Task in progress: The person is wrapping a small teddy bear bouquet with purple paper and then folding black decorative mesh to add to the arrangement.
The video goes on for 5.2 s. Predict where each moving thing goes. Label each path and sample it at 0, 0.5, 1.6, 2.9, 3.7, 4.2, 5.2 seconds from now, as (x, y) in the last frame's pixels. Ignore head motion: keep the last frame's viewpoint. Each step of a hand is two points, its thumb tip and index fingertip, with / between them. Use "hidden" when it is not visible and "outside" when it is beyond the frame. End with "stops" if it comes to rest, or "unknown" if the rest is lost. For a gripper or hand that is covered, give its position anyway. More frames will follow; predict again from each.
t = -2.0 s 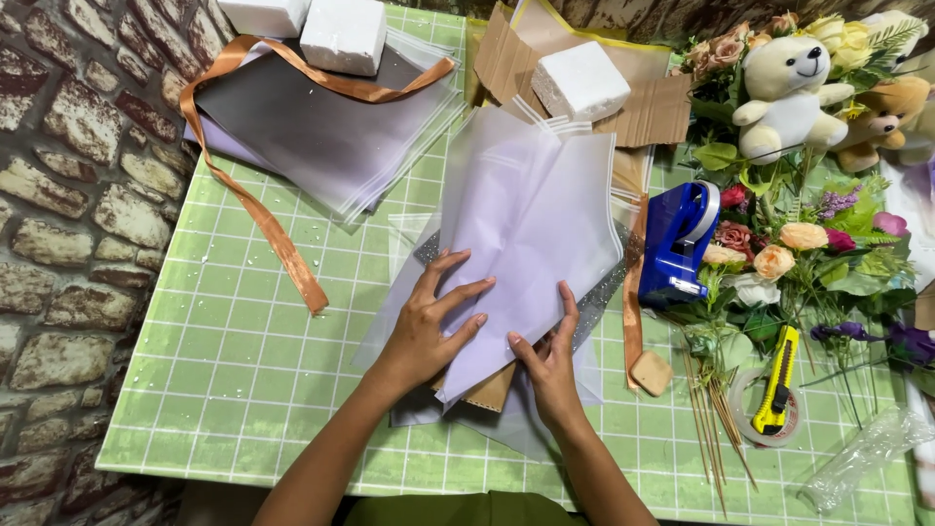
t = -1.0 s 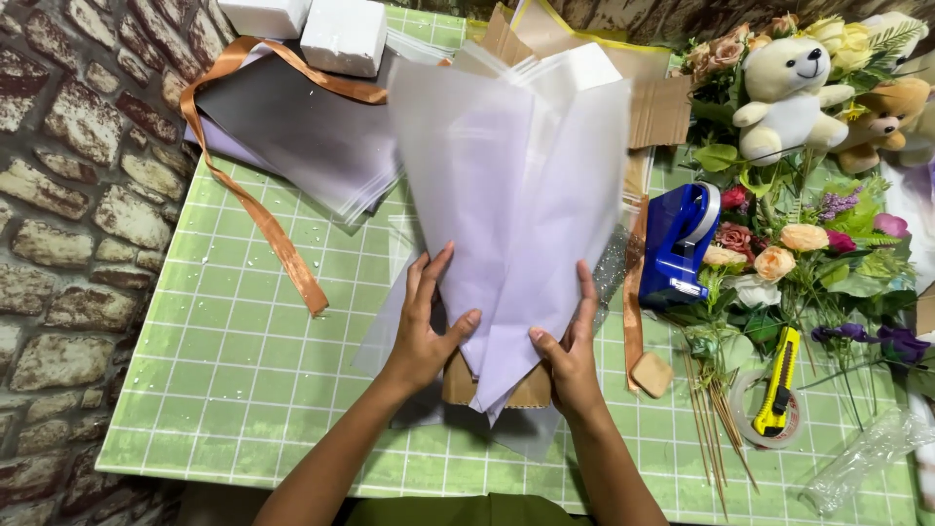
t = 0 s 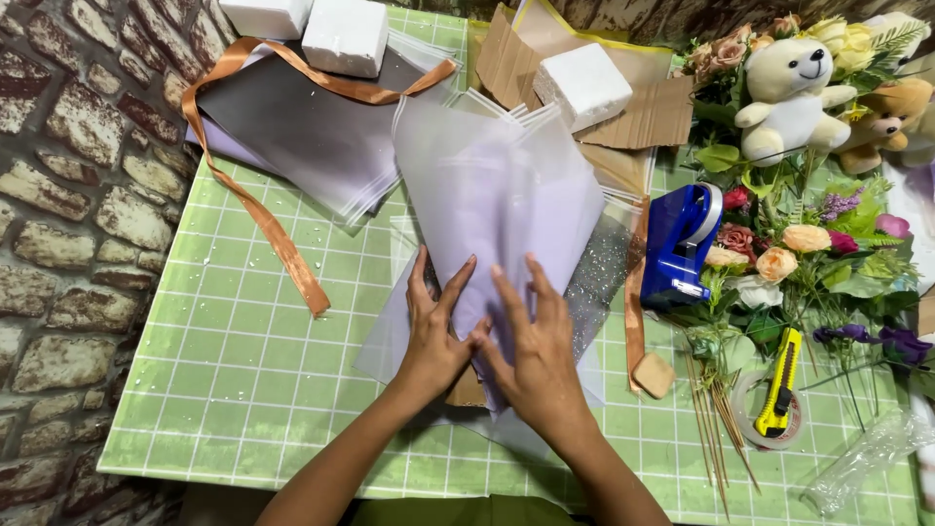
left hand: (493, 320)/(473, 260) (484, 325)/(479, 272) (488, 326)/(504, 287) (515, 364)/(513, 307) (509, 408)/(512, 306) (509, 412)/(513, 304) (516, 374)/(519, 293)
right hand: (473, 332)/(494, 266) (529, 297)/(553, 260) (571, 284)/(630, 255) (516, 289)/(533, 246) (501, 202)/(504, 165) (527, 271)/(534, 231) (539, 285)/(586, 247)

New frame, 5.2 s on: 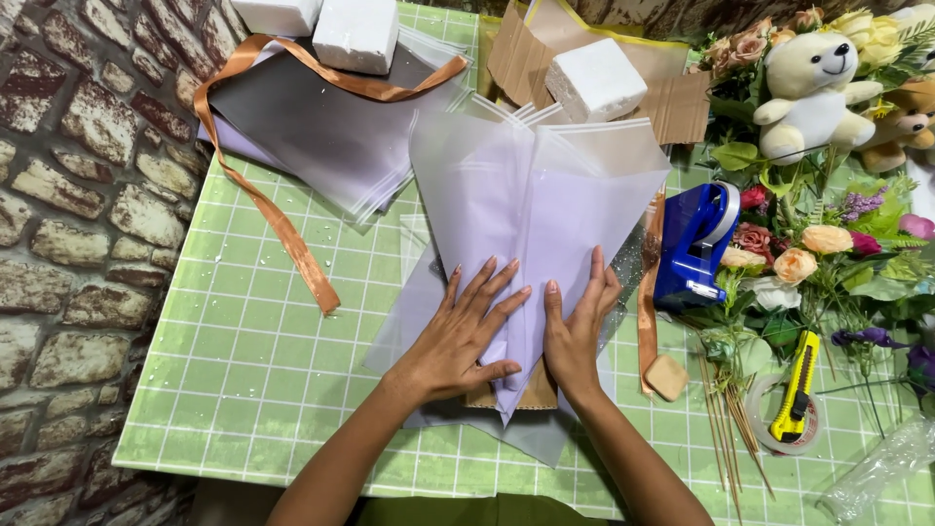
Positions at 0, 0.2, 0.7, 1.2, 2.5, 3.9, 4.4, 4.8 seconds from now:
left hand: (527, 375)/(531, 293) (514, 355)/(529, 289) (518, 372)/(528, 291) (519, 364)/(527, 282) (512, 356)/(532, 287) stops
right hand: (551, 285)/(599, 246) (544, 285)/(596, 248) (532, 288)/(593, 249) (533, 284)/(599, 243) (604, 276)/(624, 243) (693, 320)/(678, 328) (638, 319)/(619, 338) (567, 313)/(566, 348)

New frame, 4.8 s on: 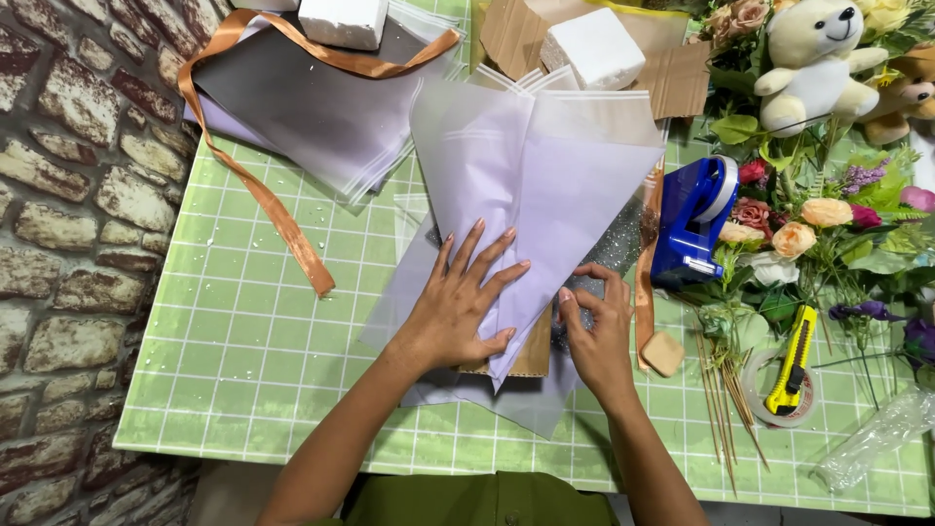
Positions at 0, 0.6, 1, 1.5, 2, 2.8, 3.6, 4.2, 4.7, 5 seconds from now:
left hand: (507, 337)/(529, 264) (508, 336)/(529, 263) (507, 336)/(528, 264) (507, 336)/(528, 264) (507, 338)/(528, 265) (513, 335)/(526, 264) (504, 337)/(526, 265) (506, 338)/(530, 275) (507, 339)/(525, 282) (508, 339)/(523, 284)
right hand: (564, 291)/(563, 326) (546, 294)/(557, 323) (550, 295)/(553, 333) (558, 298)/(566, 295) (537, 294)/(542, 290) (707, 242)/(715, 246) (697, 291)/(691, 295) (662, 274)/(657, 280) (534, 254)/(532, 241) (520, 250)/(521, 238)

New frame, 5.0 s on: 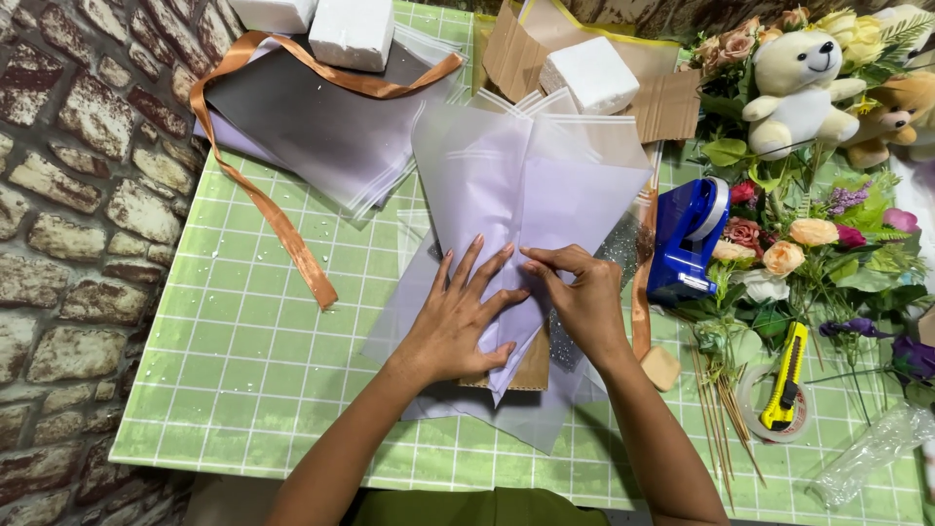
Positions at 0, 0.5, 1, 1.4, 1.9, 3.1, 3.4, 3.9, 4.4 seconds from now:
left hand: (510, 351)/(525, 296) (511, 350)/(524, 296) (511, 350)/(521, 298) (511, 351)/(522, 298) (511, 349)/(517, 296) (510, 351)/(527, 293) (511, 351)/(526, 294) (512, 354)/(529, 288) (517, 295)/(522, 239)
right hand: (523, 263)/(524, 252) (525, 272)/(526, 269) (517, 280)/(520, 281) (505, 278)/(510, 273) (506, 277)/(509, 274) (517, 204)/(507, 164) (515, 236)/(506, 190) (550, 296)/(529, 262) (706, 261)/(707, 261)

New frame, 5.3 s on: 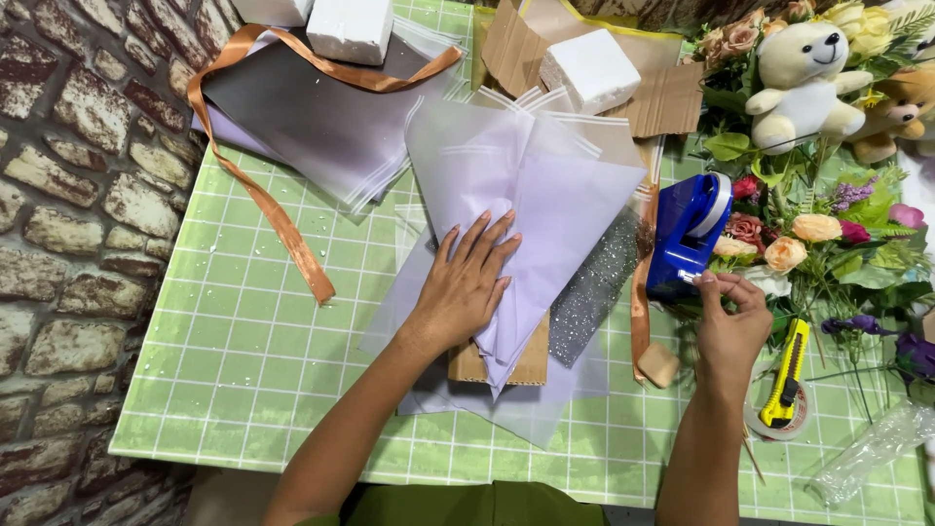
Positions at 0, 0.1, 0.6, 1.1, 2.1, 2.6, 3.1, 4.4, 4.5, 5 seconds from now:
teddy bear bouquet with purple paper and cardboard base: (513, 238) (513, 238) (510, 237) (512, 237) (509, 240) (509, 241) (509, 239) (527, 223) (534, 219) (569, 201)
left hand: (507, 278)/(518, 238) (507, 278)/(519, 237) (507, 279)/(519, 234) (509, 278)/(521, 232) (510, 279)/(520, 233) (510, 280)/(518, 236) (508, 279)/(519, 233) (506, 303)/(470, 235) (509, 307)/(474, 236) (528, 339)/(510, 258)
right hand: (706, 271)/(701, 275) (699, 285)/(695, 293) (682, 314)/(685, 313) (570, 243)/(568, 245) (511, 201)/(502, 139) (500, 208)/(512, 133) (533, 217)/(581, 159) (551, 315)/(605, 259) (559, 315)/(611, 259) (553, 330)/(624, 268)

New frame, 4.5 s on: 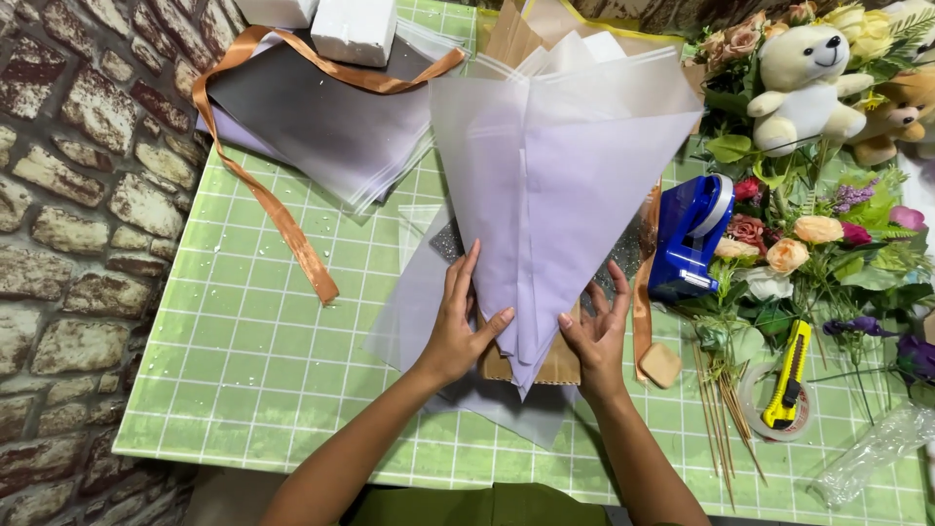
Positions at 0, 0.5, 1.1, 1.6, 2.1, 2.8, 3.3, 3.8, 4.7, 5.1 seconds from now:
teddy bear bouquet with purple paper and cardboard base: (538, 222) (572, 204) (482, 237) (514, 246) (508, 288) (505, 288) (478, 261) (420, 243) (364, 226) (313, 219)
left hand: (512, 310)/(477, 239) (532, 342)/(513, 261) (476, 278)/(463, 263) (496, 306)/(481, 272) (431, 256)/(428, 234) (426, 252)/(427, 233) (419, 251)/(423, 244) (391, 251)/(312, 209) (414, 318)/(423, 266) (378, 305)/(375, 257)
right hand: (562, 318)/(613, 263) (556, 332)/(626, 272) (502, 393)/(491, 327) (582, 294)/(573, 263) (528, 351)/(539, 302) (528, 349)/(542, 299) (522, 344)/(539, 273) (507, 345)/(510, 284) (499, 335)/(506, 291) (502, 336)/(506, 293)

